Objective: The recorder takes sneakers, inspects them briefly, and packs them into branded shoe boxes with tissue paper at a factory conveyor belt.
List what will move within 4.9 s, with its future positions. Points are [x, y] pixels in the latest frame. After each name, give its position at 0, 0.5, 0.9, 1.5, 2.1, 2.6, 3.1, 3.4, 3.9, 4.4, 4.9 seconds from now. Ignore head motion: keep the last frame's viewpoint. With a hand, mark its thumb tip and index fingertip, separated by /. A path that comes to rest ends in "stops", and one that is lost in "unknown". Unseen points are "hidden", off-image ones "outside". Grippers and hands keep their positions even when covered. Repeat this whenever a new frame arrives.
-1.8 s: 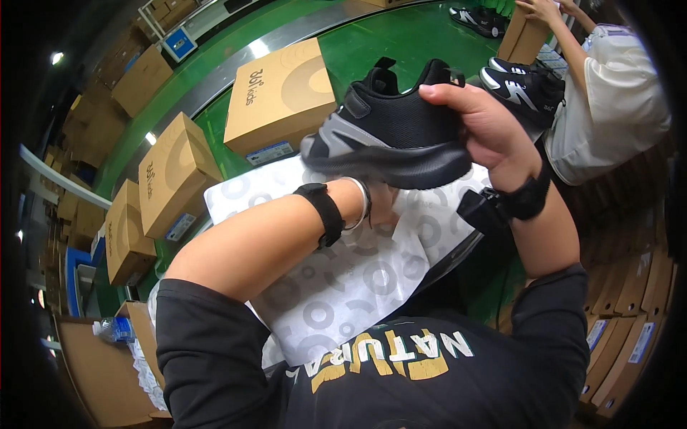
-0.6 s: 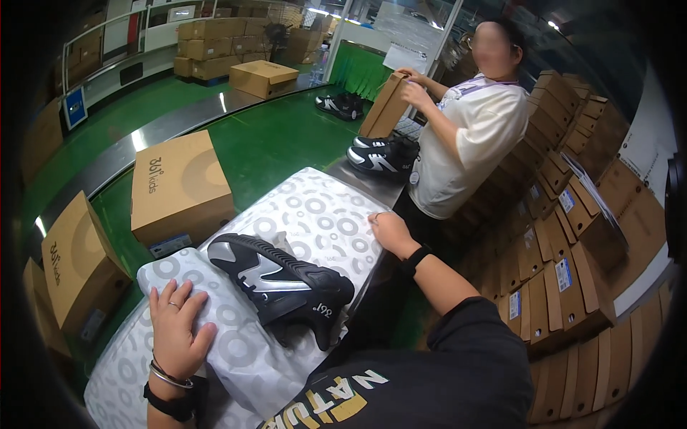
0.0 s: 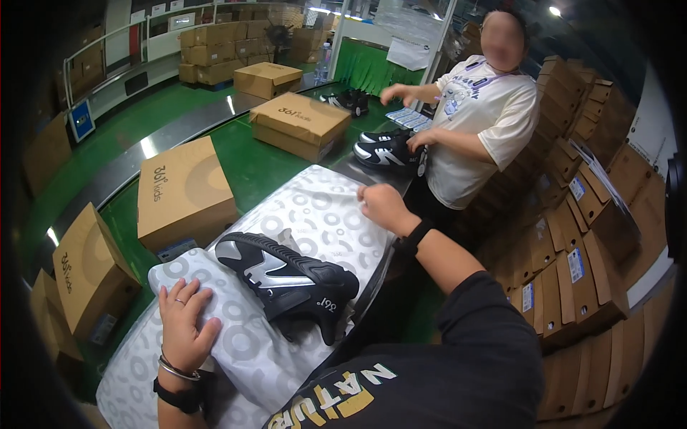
black and silver sneaker: [290, 281] hidden hidden hidden hidden [192, 193] [185, 236] [185, 236] [185, 236] [185, 236] hidden
black and silver sneaker: hidden hidden hidden hidden hidden [141, 225] [172, 258] [172, 258] [172, 258] hidden hidden
patterned tissue paper sheet: [242, 322] [245, 311] [253, 314] [253, 314] [246, 315] [162, 180] [145, 223] stops
brown 361 kids shoe box: [185, 195] [185, 195] [179, 198] [175, 209] [175, 209] [175, 209] [175, 209] [149, 237] [155, 238] [166, 229] [158, 231]
left hand: [215, 326]/[206, 297] [135, 278]/[141, 270] [126, 233]/[148, 239] [153, 277]/[142, 258] [227, 337]/[189, 314] [115, 192]/[124, 194] [64, 327]/[62, 330] unknown
right hand: [366, 207]/[363, 203] [293, 273]/[281, 258] [220, 218]/[214, 189] [268, 198]/[270, 213] [321, 308]/[295, 272] [189, 162]/[186, 174] [212, 236]/[206, 235] [211, 223]/[210, 227] [216, 213]/[216, 219] [216, 218]/[217, 224] [217, 215]/[221, 224]

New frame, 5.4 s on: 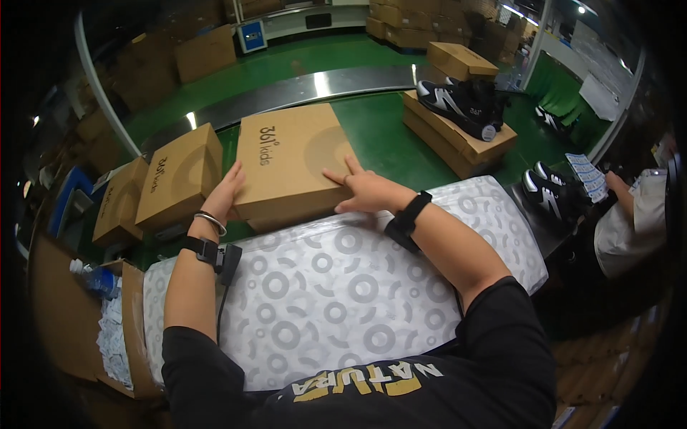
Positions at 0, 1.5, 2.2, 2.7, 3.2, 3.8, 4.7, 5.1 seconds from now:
brown 361 kids shoe box: [295, 166] [221, 169] stops
black and silver sneaker: [459, 107] [377, 133] [325, 279] [334, 281] hidden hidden hidden hidden
black and silver sneaker: [480, 94] [480, 94] [480, 94] [480, 94] [480, 94] [480, 94] [420, 198] [382, 265]
patterned tissue paper sheet: [343, 290] [343, 290] [343, 290] [219, 334] [253, 219] [352, 304] [358, 306] [303, 270]
left hand: [231, 167]/[231, 163] [317, 215]/[299, 158] [171, 332]/[163, 325] [181, 352]/[161, 344] [283, 367]/[269, 301] [389, 289]/[409, 240] [416, 292]/[438, 247] [356, 372]/[383, 357]
right hand: [343, 208]/[329, 169] [404, 116]/[397, 98] [316, 222]/[313, 210] [323, 228]/[323, 213] [267, 226]/[254, 207] [415, 210]/[425, 192] [459, 173]/[438, 164] [384, 336]/[377, 323]

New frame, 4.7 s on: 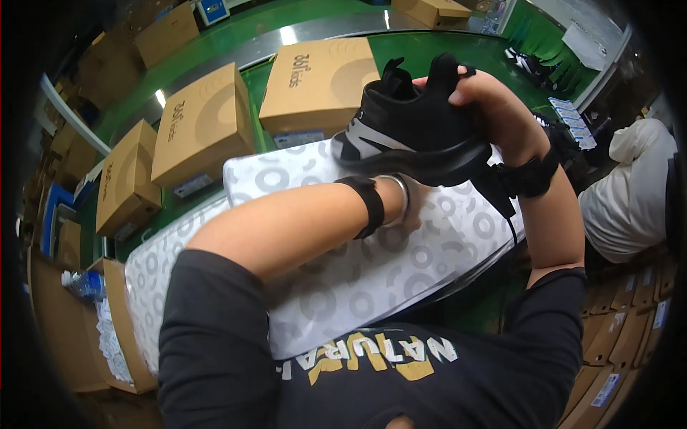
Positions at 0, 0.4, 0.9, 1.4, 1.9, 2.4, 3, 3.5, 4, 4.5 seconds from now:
brown 361 kids shoe box: [319, 91] [319, 91] [319, 91] [319, 91] [319, 91] [319, 91] [302, 94] [310, 105] stops
black and silver sneaker: [413, 129] [380, 201] [391, 214] [391, 214] [391, 214] hidden hidden hidden hidden hidden
patterned tissue paper sheet: [354, 257] [290, 212] [313, 246] [316, 242] [308, 234] [343, 235] [356, 217] [364, 225] [329, 88] [307, 98]
left hand: [415, 237]/[433, 189] [364, 328]/[393, 307] [293, 251]/[299, 212] [296, 245]/[304, 211] [312, 245]/[310, 188] [269, 164]/[257, 130] [242, 116]/[263, 129] [332, 263]/[287, 218] [273, 69]/[291, 69] [160, 192]/[164, 178]
right hand: [454, 99]/[431, 92] [388, 286]/[378, 271] [504, 197]/[500, 193] [502, 197]/[501, 200] [465, 197]/[466, 189] [435, 237]/[429, 214] [372, 92]/[390, 79] [440, 214]/[423, 187] [379, 59]/[364, 74] [348, 182]/[338, 165]

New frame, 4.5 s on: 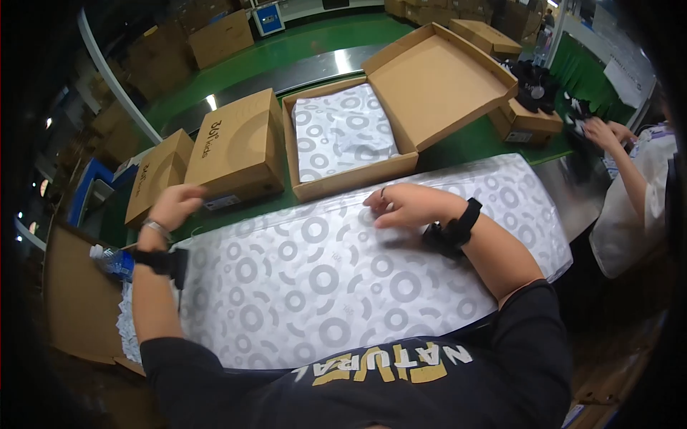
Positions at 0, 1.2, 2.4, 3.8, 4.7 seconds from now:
brown 361 kids shoe box: [346, 139] [346, 139] [362, 114] [320, 125] [311, 130]
brown 361 kids shoe box: [526, 118] [526, 118] [526, 118] [526, 118] [495, 110]
left hand: [197, 202]/[202, 190] [155, 169]/[156, 166] [315, 152]/[343, 155] [287, 158]/[266, 157] [278, 162]/[286, 162]
right hand: [375, 221]/[369, 202] [372, 219]/[368, 200] [372, 139]/[409, 122] [386, 133]/[374, 127] [513, 119]/[501, 130]

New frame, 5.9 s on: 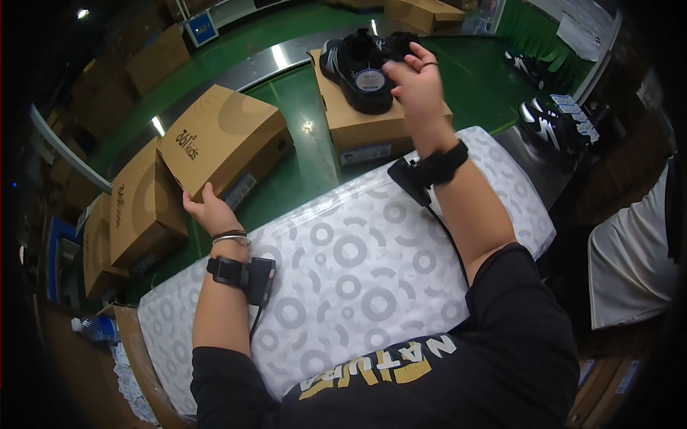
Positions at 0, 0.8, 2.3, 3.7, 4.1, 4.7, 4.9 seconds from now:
brown 361 kids shoe box: [225, 145] [225, 143] [161, 190] stops
black and silver sneaker: [356, 73] [356, 73] [319, 78] [284, 313] [273, 417] hidden hidden
patterned tissue paper sheet: [343, 268] [343, 268] [343, 268] [244, 322] [185, 264] [349, 300] [339, 300]
left hand: [201, 182]/[187, 188] [198, 184]/[179, 189] [224, 183]/[206, 160] [169, 382]/[166, 377] [235, 381]/[220, 365] [345, 287]/[365, 232] [406, 276]/[411, 210]
right hand: [395, 61]/[412, 41] [630, 107]/[630, 104] [335, 70]/[336, 56] [291, 250]/[282, 225] [152, 308]/[148, 278] [404, 240]/[403, 210] [374, 160]/[381, 114]

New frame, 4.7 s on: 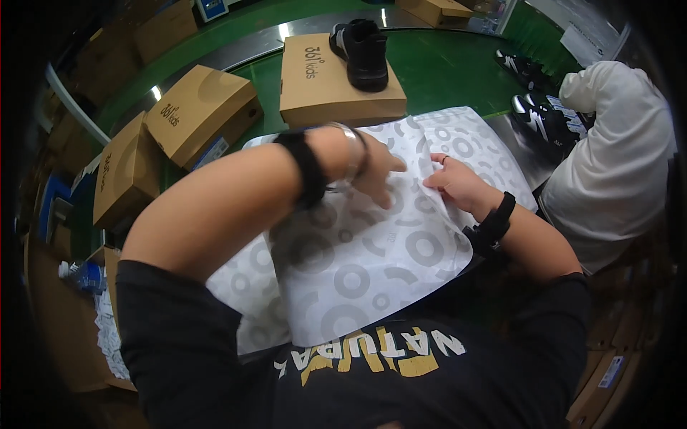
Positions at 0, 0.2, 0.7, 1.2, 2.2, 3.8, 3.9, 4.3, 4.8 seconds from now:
black and silver sneaker: [361, 54] [361, 54] [389, 59] [393, 183] [408, 199] hidden hidden hidden [350, 110]
patterned tissue paper sheet: [365, 247] [355, 246] [366, 232] [322, 189] [333, 235] [383, 206] [383, 206] [384, 198] [309, 81]
left hand: [382, 206]/[396, 167] [428, 210]/[431, 159] [432, 217]/[435, 170] [456, 319]/[493, 297] [316, 217]/[316, 182] [291, 122]/[273, 115] [292, 128]/[253, 107] [332, 222]/[290, 171] [250, 115]/[243, 103]
right hand: [427, 179]/[423, 159] [408, 108]/[413, 78] [418, 46]/[398, 35] [427, 270]/[417, 254] [510, 177]/[511, 175] [425, 83]/[407, 98] [432, 101]/[421, 116] [461, 215]/[425, 183] [332, 93]/[333, 87]

